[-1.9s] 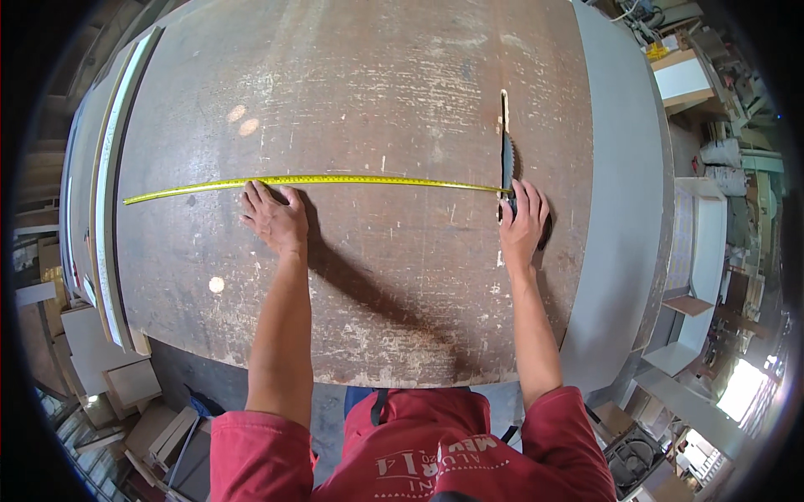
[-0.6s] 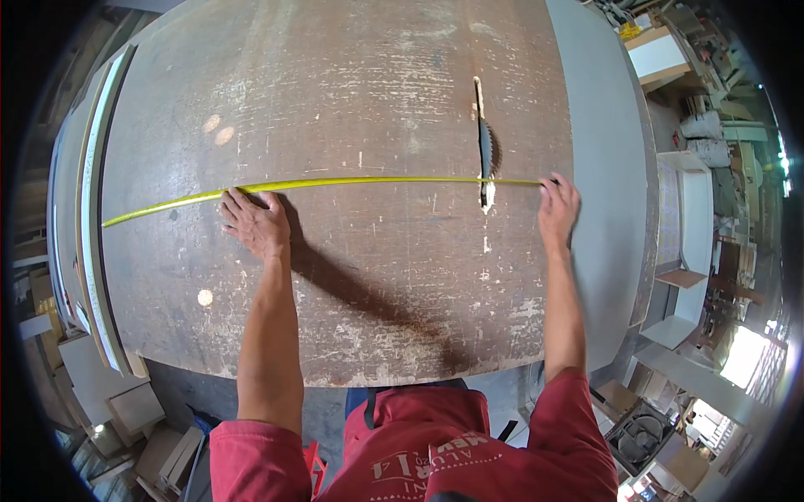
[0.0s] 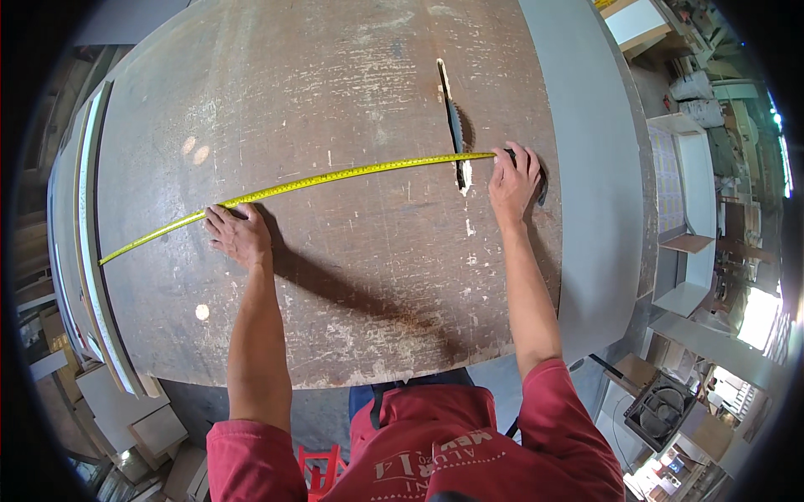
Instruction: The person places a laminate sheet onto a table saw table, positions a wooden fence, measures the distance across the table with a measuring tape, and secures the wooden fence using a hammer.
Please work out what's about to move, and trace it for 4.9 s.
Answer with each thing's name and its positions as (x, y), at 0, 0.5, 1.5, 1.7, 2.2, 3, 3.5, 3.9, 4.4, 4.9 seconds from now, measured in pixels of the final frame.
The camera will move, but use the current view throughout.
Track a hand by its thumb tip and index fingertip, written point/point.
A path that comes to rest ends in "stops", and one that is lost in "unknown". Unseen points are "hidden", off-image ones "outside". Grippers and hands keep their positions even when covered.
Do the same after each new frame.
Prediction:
left hand: (241, 204)/(213, 205) (241, 203)/(214, 198) (234, 193)/(208, 189) stops

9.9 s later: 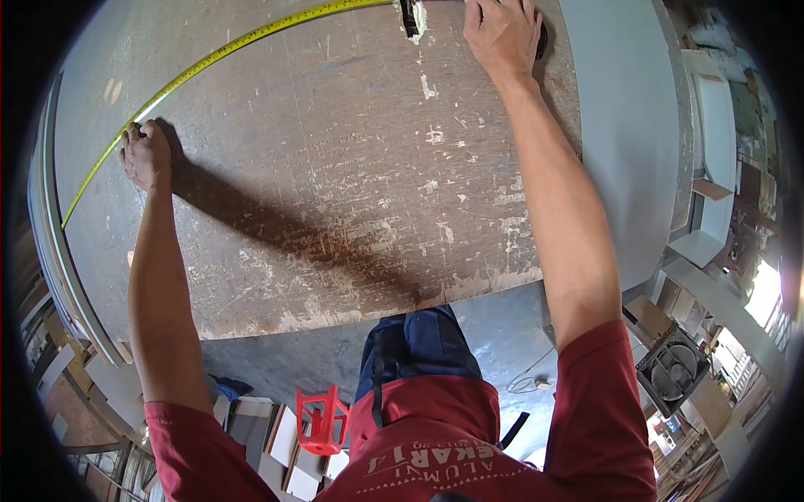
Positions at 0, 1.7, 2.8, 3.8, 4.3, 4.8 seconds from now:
tape measure with black case and yellow blade: (481, 4) (438, 19) (397, 28) (411, 29) (409, 36) (442, 25)
left hand: (144, 125)/(129, 122) (167, 118)/(150, 120) (138, 151)/(128, 136) (154, 131)/(142, 130) (154, 146)/(140, 146) (153, 141)/(136, 134)
right hand: outside (460, 25)/(469, 3) (395, 40)/outside (457, 10)/outside (457, 21)/(457, 2) (486, 20)/outside

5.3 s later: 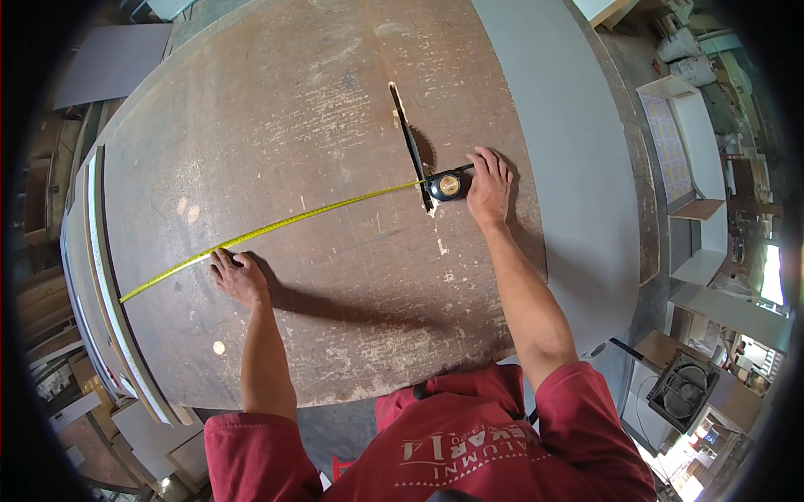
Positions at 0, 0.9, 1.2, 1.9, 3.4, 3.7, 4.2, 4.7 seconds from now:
tape measure with black case and yellow blade: (448, 186) (419, 194) (407, 213) (466, 202) (497, 205) (494, 206) (499, 200) (467, 199)
right hand: (477, 174)/(472, 156) (461, 171)/(463, 150) (447, 192)/(450, 160) (493, 175)/(484, 158) (492, 174)/(483, 158) (492, 175)/(483, 159) (492, 175)/(483, 158) (486, 182)/(486, 162)

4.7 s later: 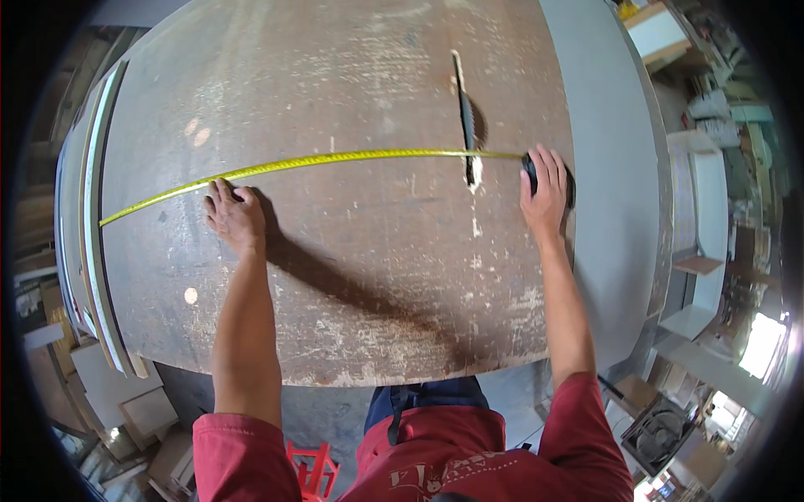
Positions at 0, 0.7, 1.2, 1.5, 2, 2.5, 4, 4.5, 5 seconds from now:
tape measure with black case and yellow blade: (531, 167) (452, 158) (372, 180) (334, 202) (306, 201) (250, 171) (272, 203) (276, 181) (264, 175)
long white-topped wooden fence: (90, 213) (90, 213) (90, 213) (90, 213) (109, 232) (121, 223) (118, 235) (116, 239) (119, 230)
left hand: (238, 189)/(218, 178) (251, 195)/(225, 184) (264, 181)/(239, 170) (258, 200)/(237, 178) (131, 370)/(132, 379) (140, 374)/(143, 363) (136, 372)/(141, 361) stops
right hand: (529, 171)/(534, 151) (326, 151)/(325, 125) (211, 181)/(200, 141) (227, 174)/(202, 128) (228, 179)/(204, 128) (221, 182)/(197, 132) (231, 172)/(205, 125) (235, 171)/(204, 125) (229, 176)/(203, 128)

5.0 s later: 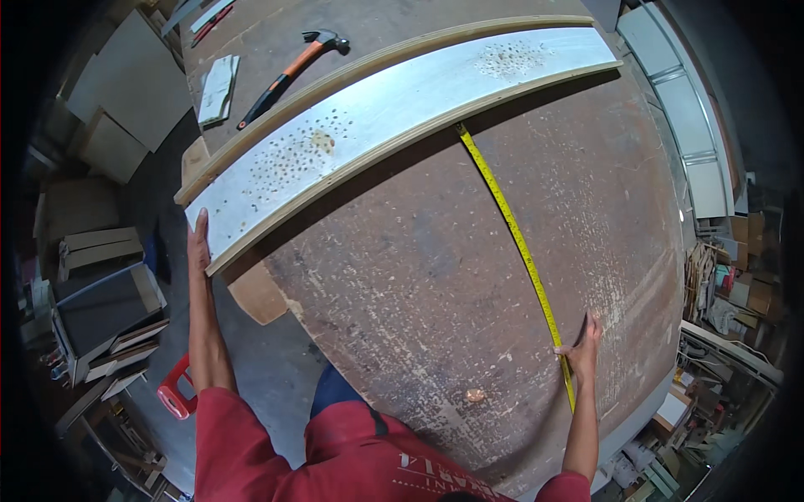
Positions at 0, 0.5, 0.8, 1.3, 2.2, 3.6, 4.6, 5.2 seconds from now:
tape measure with black case and yellow blade: (572, 404) (573, 407) (569, 442) (565, 457) (582, 456) (576, 451) outside (478, 465)
long white-topped wooden fence: (408, 103) (413, 104) (419, 100) (417, 100) (434, 81) stops
left hand: (202, 209)/(204, 200) (204, 212)/(203, 204) (209, 208)/(205, 201) (220, 202)/(205, 191) (530, 408)/(551, 391) (543, 374)/(562, 360) (471, 439)/(483, 432) (235, 332)/(242, 314)
right hand: (557, 352)/(591, 311) (557, 354)/(592, 313) (558, 351)/(593, 309) (564, 345)/(594, 304) (550, 337)/(590, 298) (570, 445)/(579, 442) outside (478, 459)/(508, 463)

